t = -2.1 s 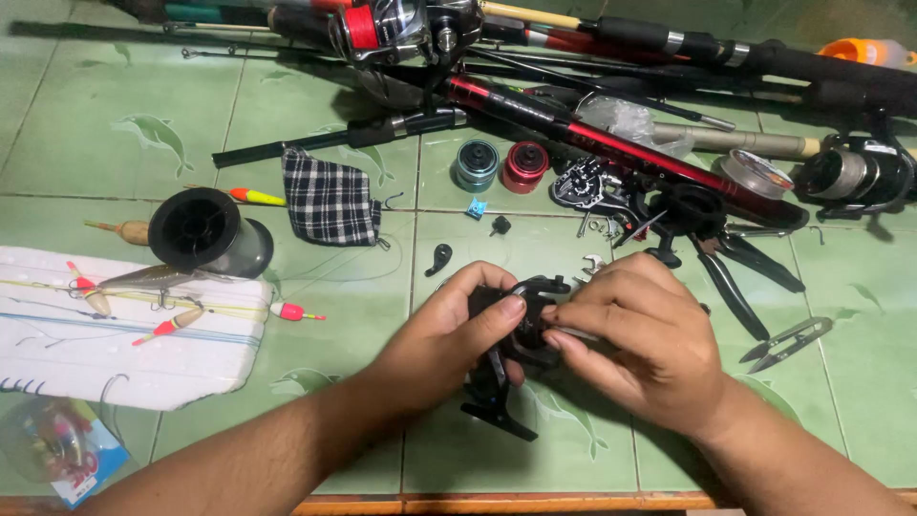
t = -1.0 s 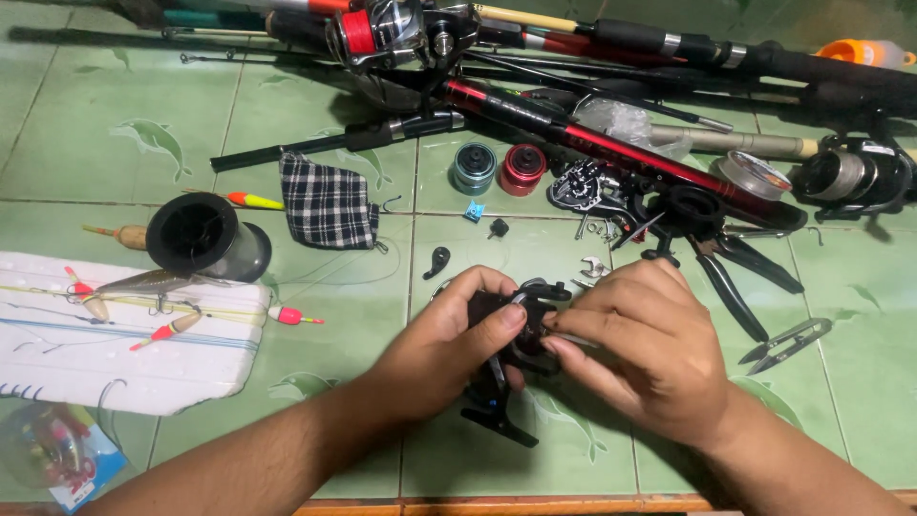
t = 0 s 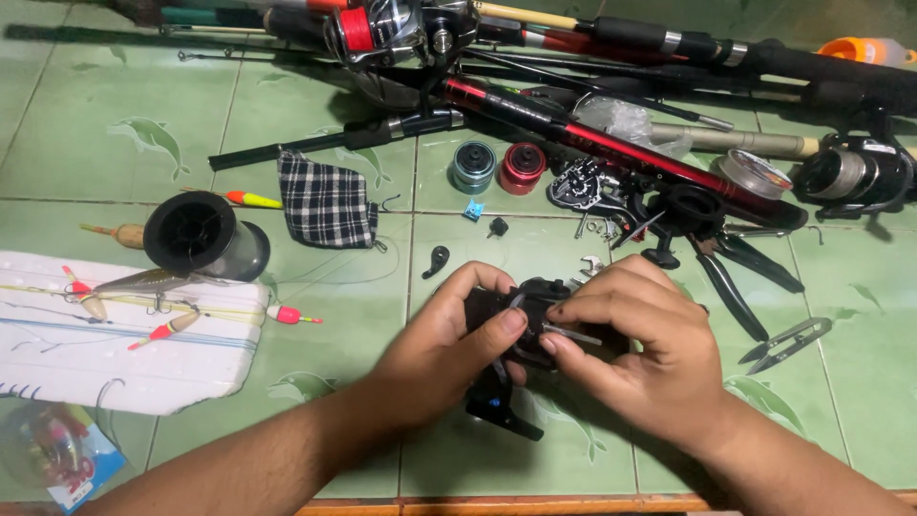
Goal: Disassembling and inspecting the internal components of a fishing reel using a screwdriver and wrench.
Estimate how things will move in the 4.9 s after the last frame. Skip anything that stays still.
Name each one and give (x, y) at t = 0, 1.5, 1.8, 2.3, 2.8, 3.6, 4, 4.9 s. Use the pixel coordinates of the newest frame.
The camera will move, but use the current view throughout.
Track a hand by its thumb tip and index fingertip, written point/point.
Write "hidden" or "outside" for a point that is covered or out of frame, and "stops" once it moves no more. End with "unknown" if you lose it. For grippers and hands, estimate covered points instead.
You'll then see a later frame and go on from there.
black spinning reel body: (516, 338) (521, 334) (519, 334) (519, 336) (519, 337) (522, 339) (521, 338) (534, 348)
left hand: (511, 324)/(518, 301) (514, 337)/(512, 304) (510, 332)/(511, 301) (511, 333)/(513, 306) (514, 334)/(516, 307) (517, 338)/(521, 311) (516, 336)/(522, 313) (546, 397)/(509, 320)
right hand: (550, 342)/(559, 321) (553, 343)/(563, 318) (551, 352)/(565, 323) (554, 345)/(560, 324) (552, 348)/(566, 327) (556, 350)/(565, 331) (554, 348)/(563, 331) (572, 361)/(563, 347)

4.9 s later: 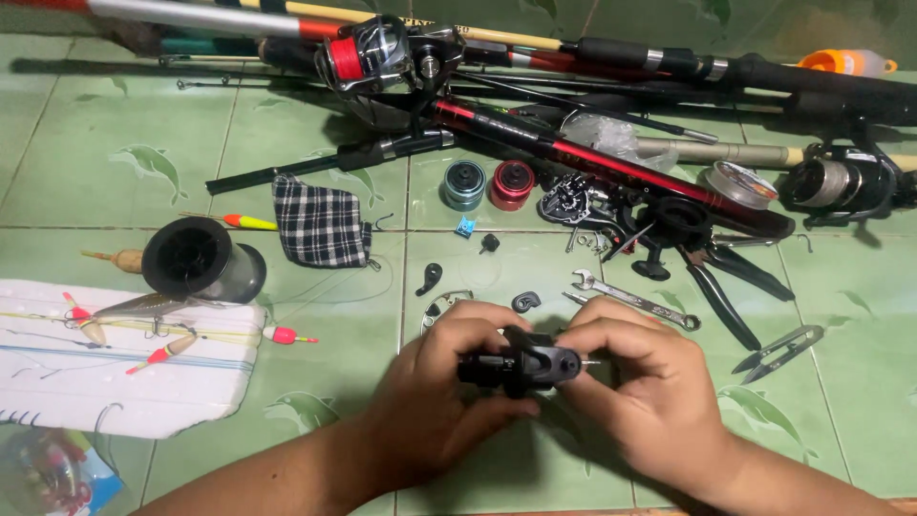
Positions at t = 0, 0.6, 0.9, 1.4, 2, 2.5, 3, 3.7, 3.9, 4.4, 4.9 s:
left hand: (535, 415)/(497, 341) (512, 375)/(501, 320) (511, 379)/(503, 328) (508, 375)/(500, 329) (507, 370)/(500, 327) (510, 368)/(502, 327) (509, 367)/(503, 331) (503, 358)/(508, 331) (507, 358)/(506, 330) (514, 372)/(506, 331) (507, 356)/(505, 329)
right hand: (562, 378)/(553, 365) (567, 376)/(577, 350) (553, 377)/(556, 357) (545, 377)/(559, 357) (545, 375)/(561, 346) (544, 372)/(557, 346) (549, 375)/(550, 355) (548, 379)/(560, 350) (545, 372)/(554, 347) (549, 374)/(558, 355) (546, 374)/(551, 349)

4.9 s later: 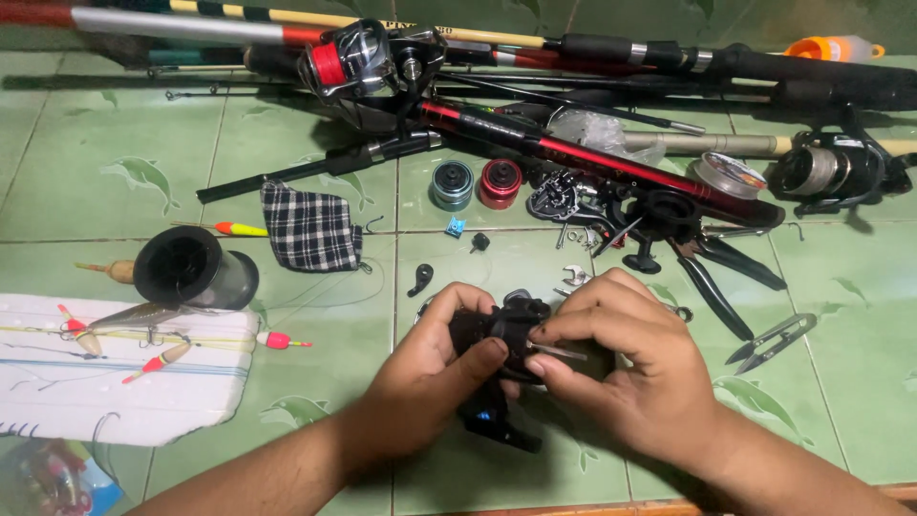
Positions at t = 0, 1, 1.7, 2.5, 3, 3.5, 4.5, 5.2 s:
left hand: (496, 350)/(496, 322) (501, 363)/(495, 323) (500, 359)/(497, 320) (500, 360)/(499, 325) (496, 356)/(495, 322) (501, 362)/(498, 324) (500, 361)/(499, 324) (490, 335)/(519, 337)
right hand: (537, 367)/(541, 341) (540, 365)/(546, 347) (540, 361)/(545, 341) (537, 367)/(548, 344) (535, 358)/(542, 342) (537, 365)/(546, 343) (535, 371)/(541, 348) (565, 365)/(552, 334)

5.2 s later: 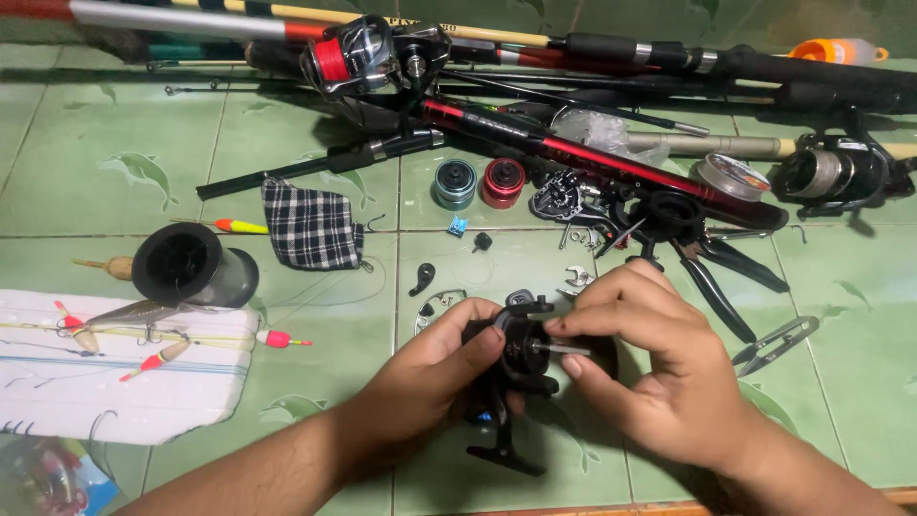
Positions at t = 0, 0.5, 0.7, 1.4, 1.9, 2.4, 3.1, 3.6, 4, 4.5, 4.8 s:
black spinning reel body: (510, 360) (510, 360) (510, 360) (509, 357) (509, 355) (509, 356) (511, 358) (509, 355) (481, 323) (480, 330) (480, 331)
small silver wrench: (585, 280) (585, 280) (585, 280) (585, 280) (585, 280) (585, 280) (585, 280) (585, 280) (585, 280) (604, 300) (605, 298)
left hand: (493, 334)/(522, 336) (495, 338)/(522, 336) (497, 336)/(520, 334) (494, 336)/(519, 330) (497, 341)/(515, 324) (499, 344)/(514, 330) (499, 350)/(513, 330) (497, 350)/(506, 329) (453, 301)/(484, 295) (450, 305)/(476, 302) (450, 306)/(478, 304)
right hand: (569, 364)/(556, 334) (567, 413)/(536, 355) (558, 408)/(549, 346) (562, 438)/(531, 343) (541, 361)/(549, 343) (540, 364)/(550, 342) (543, 369)/(552, 348) (543, 365)/(545, 346) (638, 301)/(639, 282) (632, 315)/(624, 292) (623, 316)/(635, 297)

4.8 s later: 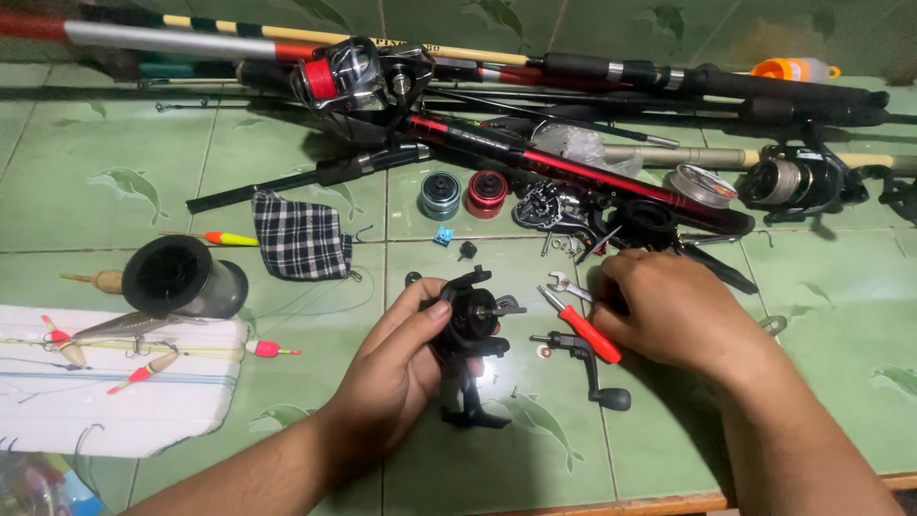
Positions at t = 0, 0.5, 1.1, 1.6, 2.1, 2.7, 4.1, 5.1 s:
black spinning reel body: (468, 328) (466, 325) (465, 324) (463, 336) (465, 342) (472, 380) (455, 316) (462, 355)
small silver wrench: (585, 292) (583, 302) (589, 295) (527, 333) (527, 331) (541, 353) (510, 330) (525, 332)
left hand: (440, 304)/(466, 303) (438, 310)/(462, 300) (437, 308)/(464, 297) (451, 322)/(464, 307) (454, 319)/(467, 312) (486, 339)/(489, 363) (444, 321)/(437, 291) (465, 331)/(462, 316)
right hand: (604, 314)/(614, 296) (598, 318)/(604, 299) (608, 307)/(587, 306) (547, 347)/(535, 350) (544, 343)/(532, 353) (557, 369)/(560, 361) (528, 333)/(520, 352) (541, 341)/(538, 339)

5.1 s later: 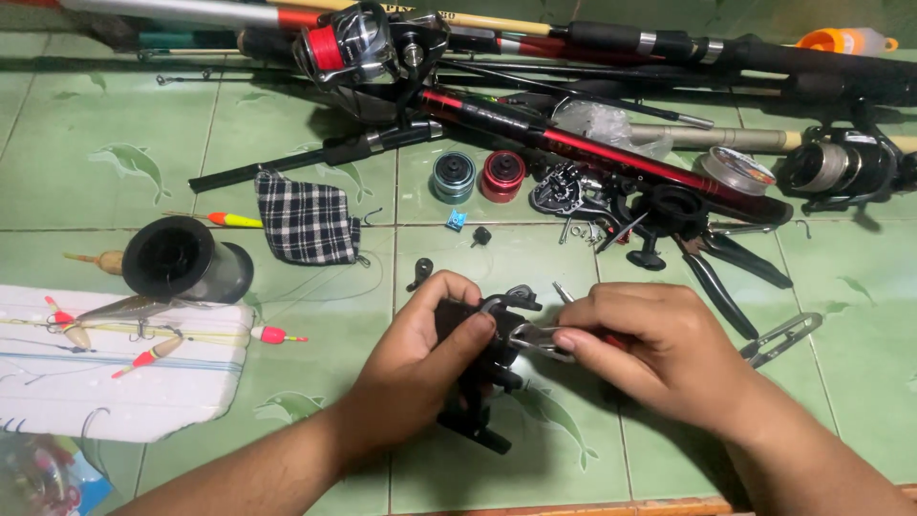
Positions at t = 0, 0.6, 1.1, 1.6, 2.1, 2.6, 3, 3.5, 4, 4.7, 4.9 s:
black spinning reel body: (480, 353) (476, 329) (479, 339) (479, 356) (471, 321) (474, 327) (478, 366) (467, 322) (471, 319) (473, 313) (474, 321)
small silver wrench: (556, 341) (552, 332) (548, 339) (560, 343) (544, 326) (542, 333) (552, 345) (552, 321) (539, 326) (536, 336) (539, 335)
left hand: (484, 328)/(481, 311) (455, 304)/(475, 299) (470, 314)/(480, 310) (487, 321)/(481, 327) (450, 302)/(461, 292) (461, 312)/(464, 297) (478, 319)/(485, 327) (445, 299)/(458, 291) (454, 310)/(461, 293) (458, 329)/(450, 291) (453, 321)/(458, 300)
right hand: (565, 342)/(562, 339) (562, 335)/(559, 346) (557, 341)/(551, 341) (569, 338)/(583, 325) (557, 334)/(549, 343) (550, 337)/(534, 349) (558, 352)/(554, 339) (567, 329)/(557, 335) (547, 336)/(539, 354) (545, 339)/(525, 361) (547, 339)/(525, 352)

